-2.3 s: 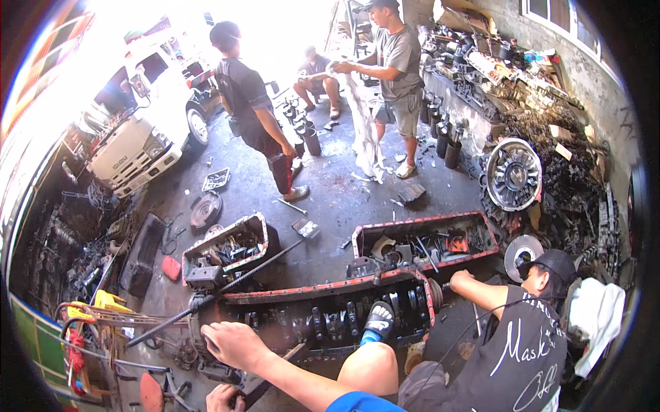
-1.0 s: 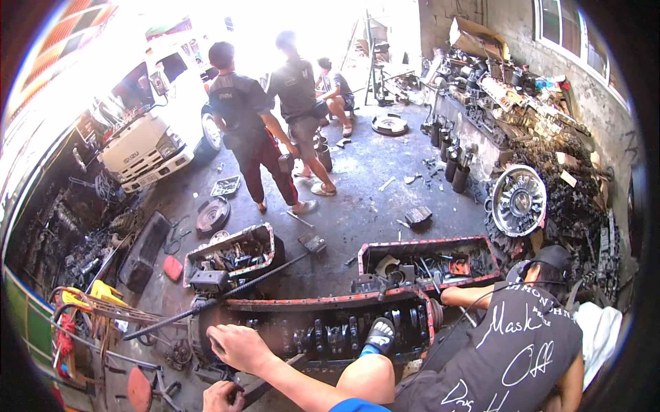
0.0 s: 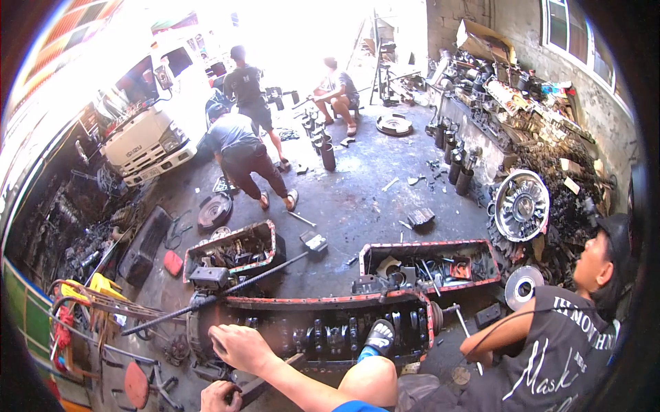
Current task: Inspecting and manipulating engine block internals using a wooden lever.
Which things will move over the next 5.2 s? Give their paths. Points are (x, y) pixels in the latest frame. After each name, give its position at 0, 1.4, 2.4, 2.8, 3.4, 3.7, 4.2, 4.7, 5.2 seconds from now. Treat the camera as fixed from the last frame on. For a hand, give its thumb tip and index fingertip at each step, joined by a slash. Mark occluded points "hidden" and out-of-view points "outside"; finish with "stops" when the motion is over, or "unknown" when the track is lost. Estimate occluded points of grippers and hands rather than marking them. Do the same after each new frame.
left hand: (238, 395)/(238, 393) (237, 395)/(238, 393) (236, 395)/(237, 394) (238, 396)/(239, 395) (237, 397)/(237, 396) (236, 404)/(237, 403) (239, 397)/(238, 393) (242, 408)/(242, 405) (241, 393)/(242, 391)

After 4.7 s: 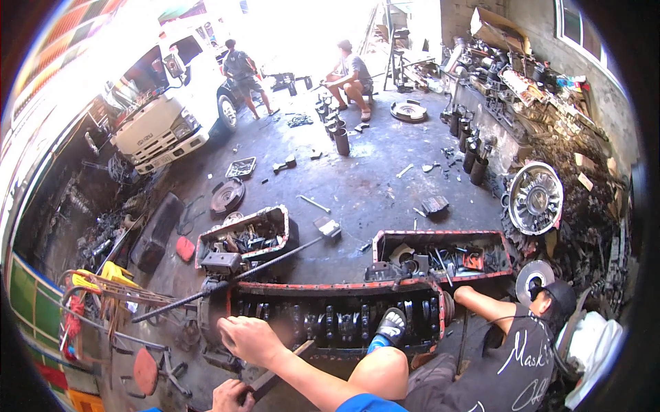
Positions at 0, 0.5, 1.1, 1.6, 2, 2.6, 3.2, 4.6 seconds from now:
wooden lever stick: (272, 374) (272, 374) (273, 376) (275, 375) (276, 374) (272, 372) (272, 371) (291, 366)
left hand: (251, 397)/(251, 394) (250, 382)/(251, 379) (252, 397)/(252, 394) (252, 398)/(253, 393) (251, 398)/(253, 395) (253, 397)/(250, 394) (257, 394)/(254, 388) (244, 385)/(240, 382)
right hand: (224, 334)/(228, 330) (222, 342)/(225, 337) (220, 339)/(221, 332) (220, 331)/(225, 326) (223, 328)/(227, 322) (237, 324)/(241, 319) (230, 333)/(234, 327) (215, 331)/(220, 328)

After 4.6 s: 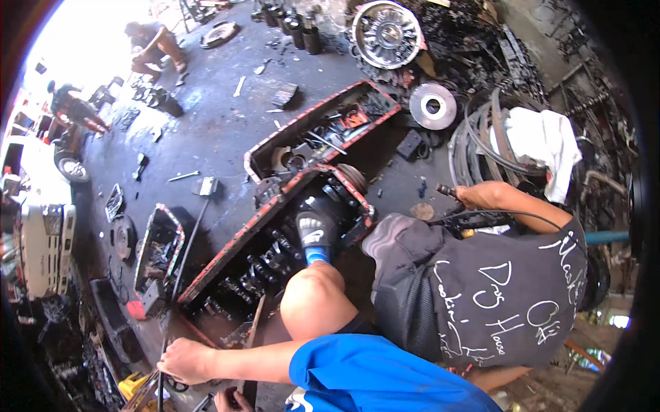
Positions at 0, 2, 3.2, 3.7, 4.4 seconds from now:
wooden lever stick: (254, 345) (243, 347) (255, 378) (263, 378) (242, 363)
small dark curved metal piece: hidden hidden (252, 380) (275, 376) (210, 356)
left hand: (238, 393)/(236, 392) (257, 402)/(251, 396) (244, 373)/(244, 366) (249, 370)/(240, 370) (254, 368)/(243, 365)
right hand: (175, 374)/(176, 368) (203, 389)/(200, 384) (250, 385)/(242, 379) (271, 381)/(263, 375) (202, 361)/(194, 355)

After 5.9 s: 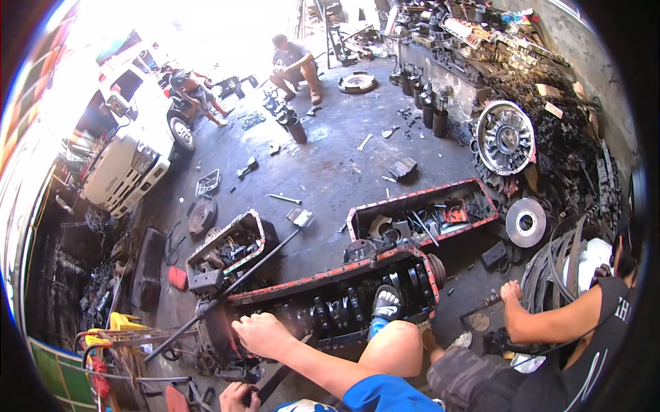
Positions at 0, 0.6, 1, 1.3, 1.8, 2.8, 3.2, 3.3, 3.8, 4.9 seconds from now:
wooden lever stick: (276, 377) (269, 387) (289, 364) (293, 361) (268, 376) (272, 386) (258, 381) (251, 385) (251, 401) hidden
small dark curved metal piece: hidden hidden hidden hidden hidden hidden hidden (213, 344) hidden (198, 370)
left hand: (254, 397)/(255, 391) (245, 393)/(246, 389) (246, 394)/(244, 394) (249, 393)/(247, 392) (259, 398)/(258, 394) (254, 399)/(253, 395) (254, 396)/(254, 389) (242, 393)/(245, 387) outside outside
right hand: (242, 334)/(244, 331) (222, 346)/(222, 342) (217, 354)/(218, 351) (222, 353)/(221, 349) (239, 355)/(234, 346) (228, 362)/(224, 354) (221, 354)/(217, 346) (223, 343)/(215, 335) outside/(243, 398) (202, 378)/(197, 366)

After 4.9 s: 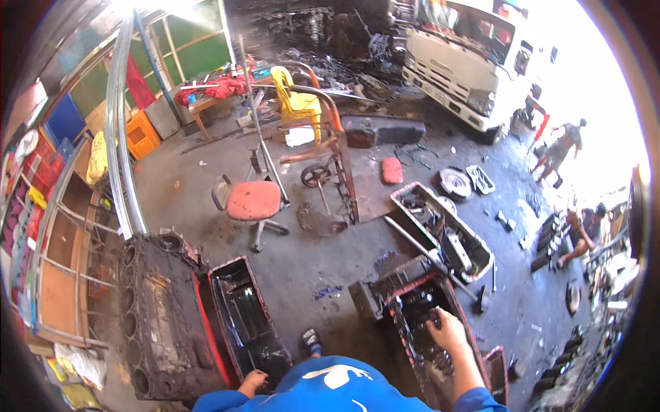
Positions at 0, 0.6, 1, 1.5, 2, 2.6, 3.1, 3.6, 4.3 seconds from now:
small dark curved metal piece: (434, 317) (338, 250) (341, 177) hidden hidden (460, 170) (470, 151) (505, 161) (542, 174)
left hand: (269, 374)/(267, 375) (242, 287)/(240, 287) (254, 238)/(254, 241) (274, 214)/(273, 216) (341, 186)/(337, 187) (380, 152)/(377, 152) (426, 107)/(425, 108) (482, 142)/(481, 146) (485, 151)/(481, 152)
right hand: (427, 324)/(434, 312) (332, 254)/(336, 248) (340, 181)/(343, 180) (407, 223)/(414, 230) (431, 202)/(434, 209) (457, 168)/(459, 171) (472, 151)/(473, 155) (474, 214)/(474, 217) (541, 173)/(541, 173)

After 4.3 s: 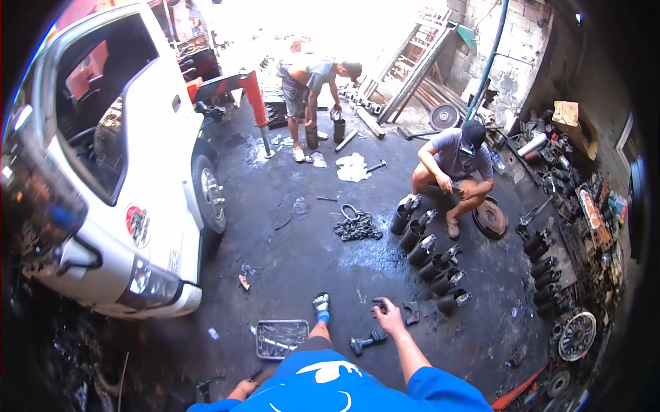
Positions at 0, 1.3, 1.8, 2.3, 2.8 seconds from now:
small dark curved metal piece: (379, 306) (400, 139) (411, 109) (417, 90) (377, 87)
left hand: (259, 383)/(258, 384) (307, 174)/(306, 178) (373, 104)/(372, 106) (361, 105)/(359, 109) (345, 98)/(345, 101)
right hand: (375, 308)/(374, 300) (398, 139)/(397, 138) (424, 140)/(425, 143) (415, 90)/(415, 91) (378, 87)/(377, 89)

